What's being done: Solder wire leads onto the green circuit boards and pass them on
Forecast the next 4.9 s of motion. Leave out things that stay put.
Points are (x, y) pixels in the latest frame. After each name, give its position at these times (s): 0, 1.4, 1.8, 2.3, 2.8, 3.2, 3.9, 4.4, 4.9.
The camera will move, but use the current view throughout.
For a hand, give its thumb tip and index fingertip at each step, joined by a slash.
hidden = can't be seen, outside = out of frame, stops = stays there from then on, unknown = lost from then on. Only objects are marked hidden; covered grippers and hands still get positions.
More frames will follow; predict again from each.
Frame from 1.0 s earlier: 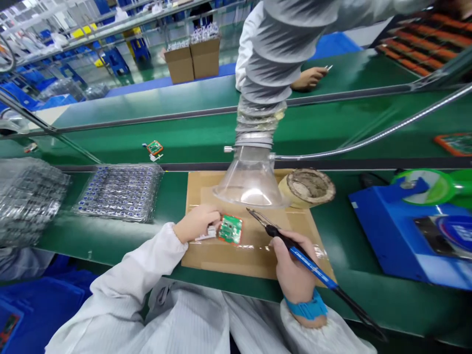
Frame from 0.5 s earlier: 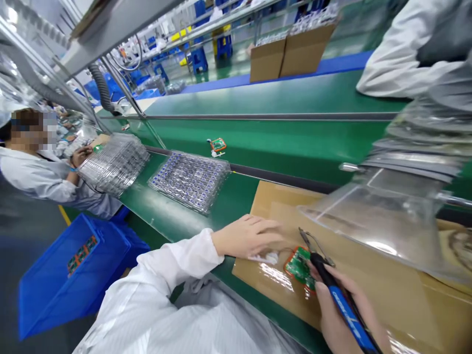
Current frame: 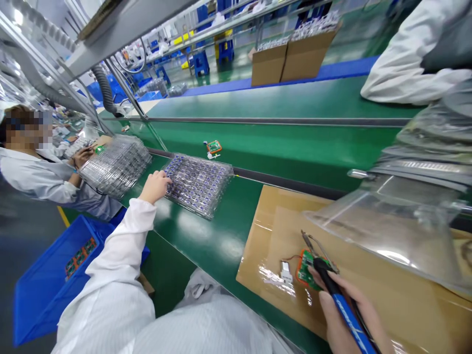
blue and black soldering iron: (336, 293) (395, 328) outside (387, 342) (388, 345) (387, 346) outside outside outside
green circuit board in orange housing: (309, 270) (313, 260) stops
left hand: (166, 183)/(171, 183) (294, 255)/(290, 261) (288, 251)/(283, 256) stops
right hand: (317, 290)/(323, 273) (361, 298)/(384, 282) (382, 325)/(376, 316) (354, 311)/(352, 304) (353, 311)/(352, 304) (351, 313)/(353, 306) (383, 329)/(382, 319) outside outside

